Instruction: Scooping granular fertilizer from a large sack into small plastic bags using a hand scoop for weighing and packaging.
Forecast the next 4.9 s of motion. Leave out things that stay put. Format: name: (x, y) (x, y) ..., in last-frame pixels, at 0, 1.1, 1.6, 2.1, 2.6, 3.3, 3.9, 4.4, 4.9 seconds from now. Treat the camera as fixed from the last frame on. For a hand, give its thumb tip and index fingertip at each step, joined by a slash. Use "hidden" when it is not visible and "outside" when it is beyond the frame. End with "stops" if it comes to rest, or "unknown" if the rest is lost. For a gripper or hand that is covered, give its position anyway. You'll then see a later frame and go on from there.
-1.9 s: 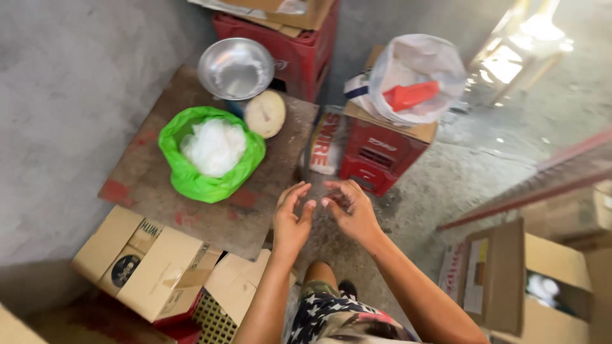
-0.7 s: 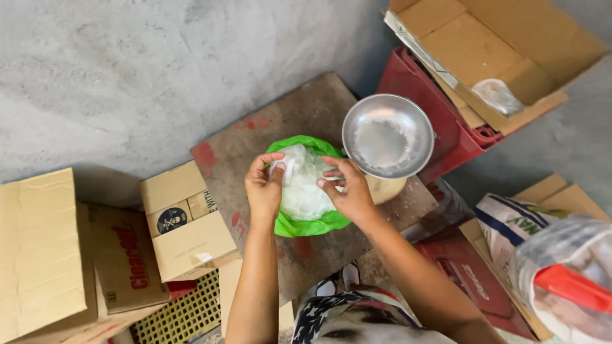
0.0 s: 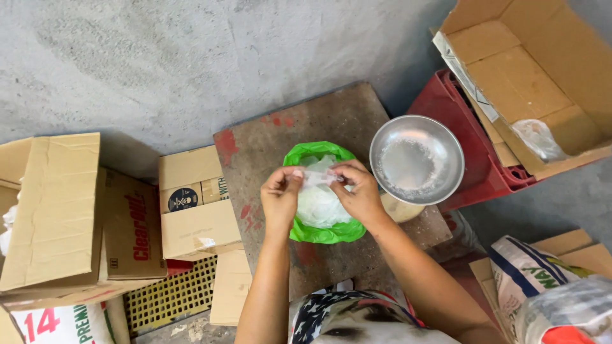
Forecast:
small clear plastic bag: (318, 178) (317, 196) (302, 215) (271, 274) (259, 315) (271, 328) (325, 252) (434, 166) (444, 164)
left hand: (299, 174)/(301, 171) (290, 198)/(293, 188) (291, 232)/(290, 231) (273, 310)/(260, 311) outside outside (317, 294)/(307, 274) (424, 187)/(423, 170) (448, 179)/(448, 157)
right hand: (328, 182)/(328, 172) (339, 196)/(335, 188) (323, 192)/(322, 193) (271, 260)/(264, 265) (254, 303)/(251, 304) (291, 331)/(267, 320) (357, 261)/(344, 238) (478, 183)/(499, 152) (479, 179)/(489, 144)

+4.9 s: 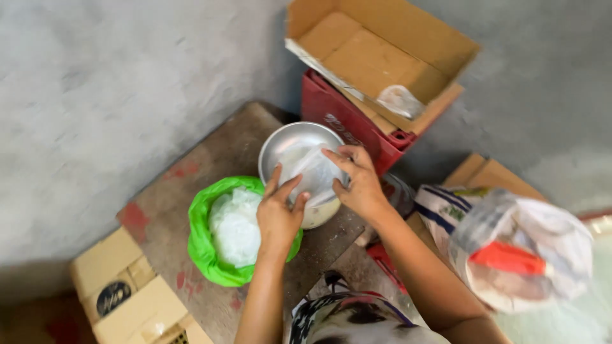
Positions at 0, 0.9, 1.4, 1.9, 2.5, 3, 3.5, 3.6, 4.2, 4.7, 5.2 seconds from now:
small clear plastic bag: (311, 175) (322, 187) stops
red plastic hand scoop: (507, 259) (510, 268) (522, 270) (524, 243) (497, 269) (508, 286) (532, 280) (520, 283) (520, 266) (509, 277) (515, 276)
left hand: (308, 195)/(298, 176) (512, 277)/(496, 233) (486, 251)/(473, 225) (489, 243)/(475, 217) (497, 256)/(486, 228) (491, 252)/(477, 224) (490, 253)/(475, 224) (494, 257)/(477, 226) (491, 258)/(472, 229) (494, 262)/(474, 231) (488, 259)/(470, 230)
right hand: (334, 183)/(323, 152) (518, 278)/(519, 268) (513, 276)/(525, 282) (515, 250)/(528, 258) (497, 271)/(503, 279) (509, 279)/(506, 289) (525, 282)/(531, 294) (518, 288)/(523, 297) (518, 275)/(522, 282) (498, 285)/(508, 293) (513, 283)/(518, 289)

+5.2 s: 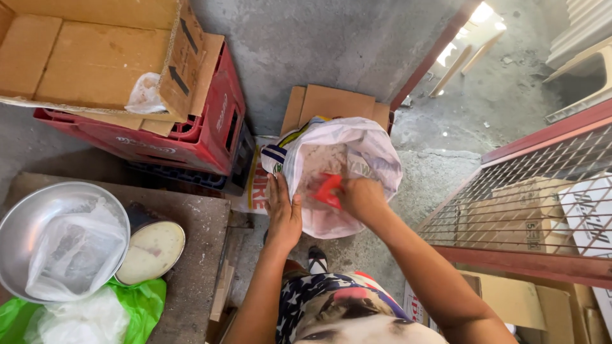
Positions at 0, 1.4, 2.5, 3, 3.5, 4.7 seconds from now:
small clear plastic bag: (75, 250) (75, 250) (62, 237) (80, 247) stops
red plastic hand scoop: (330, 190) (346, 192) (42, 245) (272, 198) (367, 189) (317, 193)
left hand: (298, 194)/(277, 175) (254, 213)/(227, 188) (39, 282)/(13, 262) (117, 250)/(85, 232) (302, 189)/(265, 161) (291, 183)/(274, 160)
right hand: (338, 194)/(347, 194) (377, 197)/(378, 197) (54, 257)/(75, 238) (306, 182)/(300, 200) (383, 194)/(394, 196) (322, 194)/(334, 194)

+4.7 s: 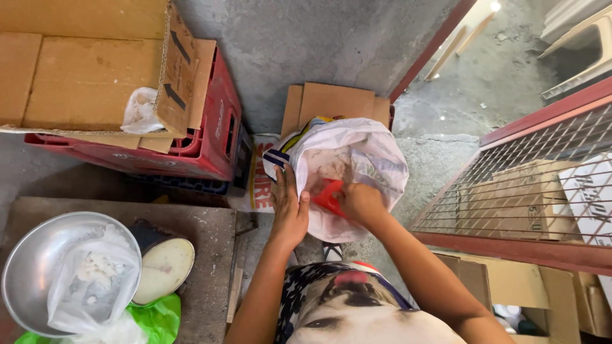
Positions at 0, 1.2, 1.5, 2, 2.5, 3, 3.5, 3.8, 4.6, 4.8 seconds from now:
red plastic hand scoop: (329, 196) (340, 196) (346, 191) (346, 184) (345, 189) (338, 187) (351, 194) (336, 191) (372, 214) (338, 229)
left hand: (306, 190)/(286, 167) (309, 190)/(288, 167) (317, 189)/(297, 167) (325, 211)/(287, 184) (312, 206)/(284, 185) (306, 204)/(280, 183) (311, 206)/(283, 184) (313, 209)/(285, 186) (289, 252)/(271, 232) (219, 293)/(193, 280)
right hand: (335, 197)/(346, 195) (345, 201)/(357, 201) (350, 194)/(360, 196) (352, 188)/(364, 190) (348, 194)/(361, 193) (344, 190)/(355, 187) (357, 193)/(368, 192) (340, 195)/(350, 194) (405, 218)/(403, 212) (373, 231)/(370, 220)

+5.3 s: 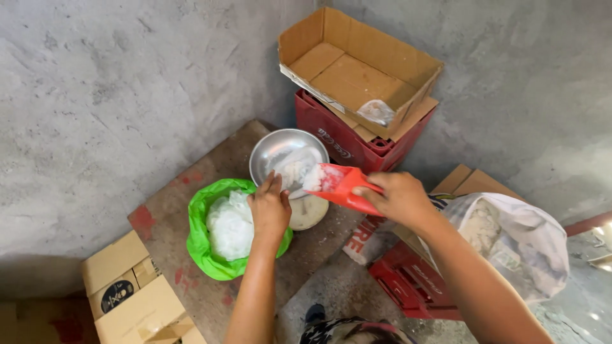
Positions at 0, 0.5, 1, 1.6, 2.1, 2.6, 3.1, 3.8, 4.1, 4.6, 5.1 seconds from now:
red plastic hand scoop: (342, 186) (312, 165) (427, 257) outside (511, 282) (482, 247) (487, 246) (487, 270) (479, 248) (466, 251) (479, 257)
left hand: (284, 192)/(279, 177) (278, 187)/(273, 167) (361, 250)/(357, 223) (490, 321)/(489, 291) (472, 248)/(459, 216) (455, 229)/(449, 204) stops
right hand: (357, 192)/(372, 188) (321, 175)/(335, 172) (454, 271)/(451, 275) outside (527, 286)/(532, 302) (492, 250)/(499, 259) (489, 252)/(497, 258) (488, 272)/(498, 281) (483, 252)/(492, 261) (473, 259)/(481, 267) (485, 262)/(496, 270)

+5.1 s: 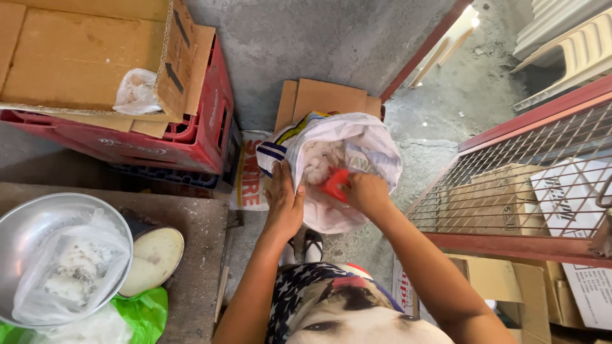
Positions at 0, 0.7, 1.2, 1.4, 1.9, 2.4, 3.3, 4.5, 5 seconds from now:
red plastic hand scoop: (335, 184) (334, 189) (334, 188) (350, 198) (378, 251) (255, 296) (3, 298) (333, 180) (339, 182)
left hand: (301, 186)/(283, 162) (305, 187)/(285, 161) (307, 192)/(285, 163) (309, 206)/(283, 175) (334, 287)/(299, 266) outside (23, 336)/outside (304, 194)/(283, 172) (309, 193)/(286, 170)
right hand: (340, 187)/(352, 186) (339, 191)/(350, 190) (344, 191)/(353, 191) (364, 203)/(375, 201) (406, 255)/(406, 243) (287, 300)/(293, 273) (33, 304)/(71, 273) (339, 174)/(344, 174) (345, 184)/(355, 185)

